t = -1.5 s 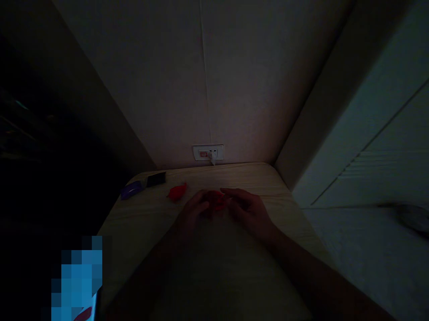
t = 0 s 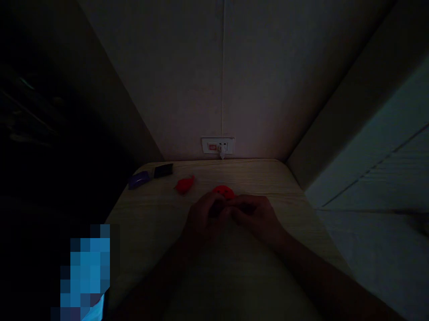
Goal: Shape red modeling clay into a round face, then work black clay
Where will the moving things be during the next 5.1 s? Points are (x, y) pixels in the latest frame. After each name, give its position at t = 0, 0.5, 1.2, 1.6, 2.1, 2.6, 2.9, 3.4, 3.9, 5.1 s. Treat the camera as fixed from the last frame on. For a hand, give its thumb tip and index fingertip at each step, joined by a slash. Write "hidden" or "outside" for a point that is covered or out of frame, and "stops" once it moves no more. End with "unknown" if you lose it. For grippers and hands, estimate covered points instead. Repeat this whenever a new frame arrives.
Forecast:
dark red clay block: (217, 209) (214, 211) (214, 219) (211, 216) (193, 203) (186, 209) (182, 213) stops
small strip of red clay: (231, 204) (229, 204) (228, 216) (231, 211) (236, 195) (234, 197) (227, 215) (229, 212) (229, 211) (236, 213)
left hand: (229, 208)/(227, 205) (227, 205)/(226, 211) (224, 212)/(223, 224) (218, 211)/(214, 222) (196, 200)/(196, 200) (204, 199)/(206, 198) (228, 220)/(234, 213) (224, 216)/(233, 211) (223, 212)/(231, 209) (232, 220)/(228, 221)
right hand: (226, 212)/(225, 209) (226, 209)/(228, 210) (226, 223)/(217, 217) (235, 214)/(233, 214) (241, 192)/(237, 194) (235, 198)/(238, 201) (232, 223)/(237, 219) (231, 218)/(231, 218) (232, 211)/(228, 216) (239, 199)/(236, 216)

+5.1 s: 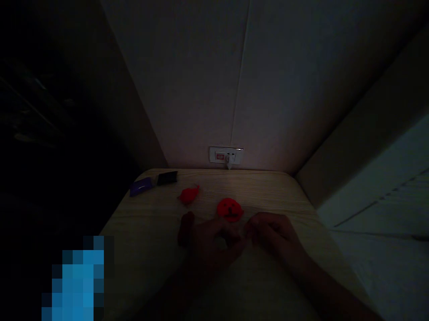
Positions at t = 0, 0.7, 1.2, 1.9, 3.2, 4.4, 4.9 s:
small strip of red clay: (247, 232) (246, 228) (240, 229) (241, 226) stops
left hand: (241, 240)/(237, 241) (242, 232)/(243, 231) (244, 238)/(235, 229) (237, 229)/(239, 225) stops
right hand: (252, 217)/(247, 235) (252, 217)/(249, 234) (244, 232)/(240, 233) (243, 230)/(240, 229) (242, 229)/(240, 234) (243, 229)/(241, 227) (244, 227)/(244, 228)

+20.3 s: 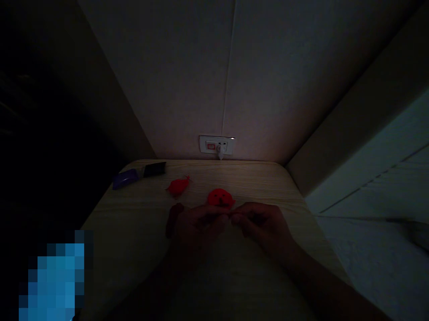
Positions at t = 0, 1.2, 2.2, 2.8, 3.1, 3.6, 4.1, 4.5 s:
right hand: (230, 218)/(230, 220) (238, 213)/(235, 215) (234, 217)/(239, 220) (232, 220)/(230, 221) (231, 221)/(231, 219) (231, 222)/(231, 224) (230, 223)/(228, 218) (231, 221)/(227, 215)

